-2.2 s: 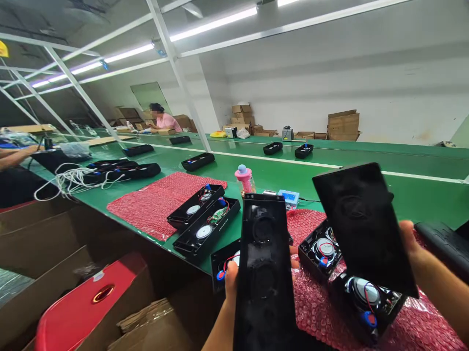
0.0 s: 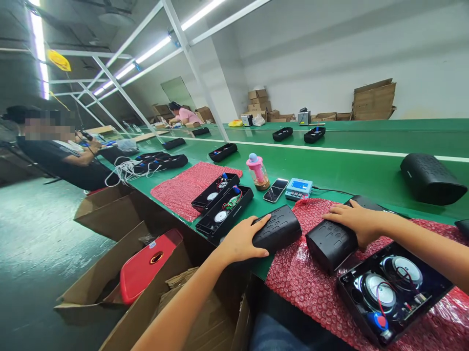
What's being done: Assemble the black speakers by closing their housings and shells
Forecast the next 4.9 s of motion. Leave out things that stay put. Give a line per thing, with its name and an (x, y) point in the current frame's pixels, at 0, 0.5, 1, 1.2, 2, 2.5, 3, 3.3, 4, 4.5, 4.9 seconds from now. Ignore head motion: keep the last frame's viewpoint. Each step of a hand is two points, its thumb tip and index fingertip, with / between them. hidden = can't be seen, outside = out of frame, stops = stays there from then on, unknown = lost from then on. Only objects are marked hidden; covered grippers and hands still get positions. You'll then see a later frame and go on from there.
black speaker cover: (273, 227) (275, 226) (275, 227) (275, 227) (274, 227) (274, 227) (271, 218) (266, 214) stops
black speaker cover: (339, 235) (341, 235) (339, 234) (340, 237) (341, 236) (345, 233) (334, 226) (333, 218) (330, 216) stops
black speaker housing with drivers: (281, 241) (279, 240) (279, 237) (278, 237) (278, 234) (275, 235) (273, 232) (265, 229) (265, 222) stops
black speaker housing with drivers: (339, 254) (342, 255) (341, 253) (341, 255) (343, 256) (349, 254) (338, 245) (337, 235) (335, 233) (332, 233) (331, 233)
left hand: (267, 253)/(269, 215) (269, 254)/(271, 215) (269, 254)/(271, 214) (269, 253)/(271, 214) (267, 256)/(270, 215) (271, 257)/(272, 215) (263, 241)/(265, 214) (260, 223)/(261, 212) (262, 236)/(259, 208) stops
right hand: (364, 247)/(322, 218) (367, 246)/(326, 220) (362, 246)/(324, 220) (362, 249)/(324, 222) (364, 245)/(324, 221) (360, 244)/(327, 221) (353, 235)/(327, 215) (345, 227)/(323, 210) (358, 215)/(324, 206) (348, 224)/(322, 205) (341, 223)/(321, 205)

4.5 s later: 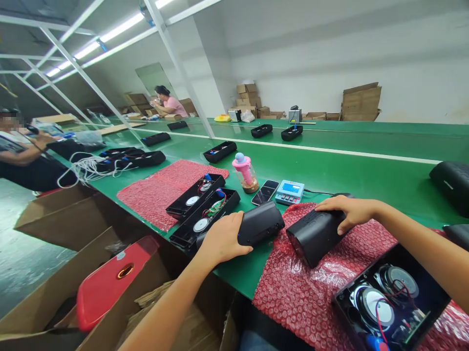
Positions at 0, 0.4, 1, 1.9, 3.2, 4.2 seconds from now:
black speaker cover: (322, 223) (320, 224) (321, 222) (323, 222) (325, 225) (330, 230)
black speaker housing with drivers: (254, 235) (254, 235) (253, 240) (252, 241) (246, 241) (245, 242)
black speaker housing with drivers: (325, 243) (324, 243) (325, 240) (325, 241) (327, 242) (334, 250)
left hand: (248, 246)/(244, 214) (250, 247)/(243, 213) (252, 229)/(244, 221) (243, 236)/(244, 219) (233, 236)/(243, 215) (233, 237)/(243, 214)
right hand: (342, 233)/(315, 211) (335, 233)/(314, 212) (327, 228)/(312, 212) (329, 228)/(312, 213) (328, 228)/(312, 213) (343, 244)/(325, 223)

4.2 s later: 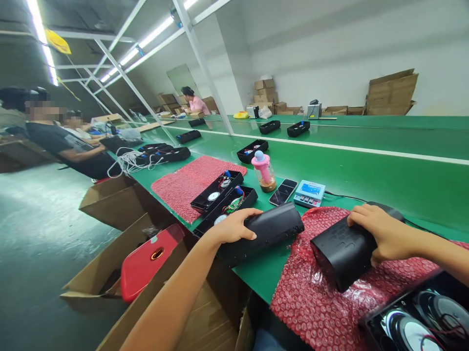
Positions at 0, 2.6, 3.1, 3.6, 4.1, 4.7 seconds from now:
black speaker cover: (262, 225) (312, 153) (359, 138) (369, 153) (373, 159) (373, 159)
black speaker cover: (353, 237) outside stops
black speaker housing with drivers: (264, 243) (320, 168) (347, 160) (352, 170) (366, 175) (366, 175)
black speaker housing with drivers: (358, 260) outside stops
black speaker housing with drivers: (421, 320) (421, 320) (421, 320) (421, 320) (408, 315) (349, 280)
left hand: (253, 237)/(262, 214) (327, 151)/(317, 152) (364, 148)/(356, 141) (373, 157)/(367, 150) outside/(440, 310) (311, 285)/(321, 288)
right hand: (373, 257)/(352, 231) outside outside unknown

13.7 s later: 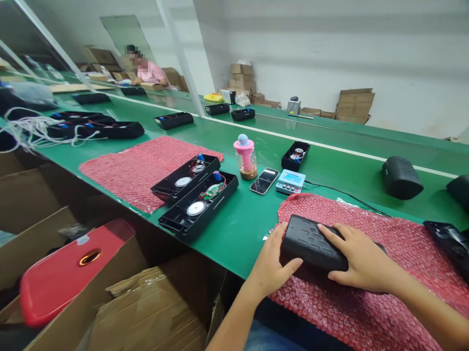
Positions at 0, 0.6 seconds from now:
left hand: (297, 258)/(286, 223) (309, 261)/(319, 228)

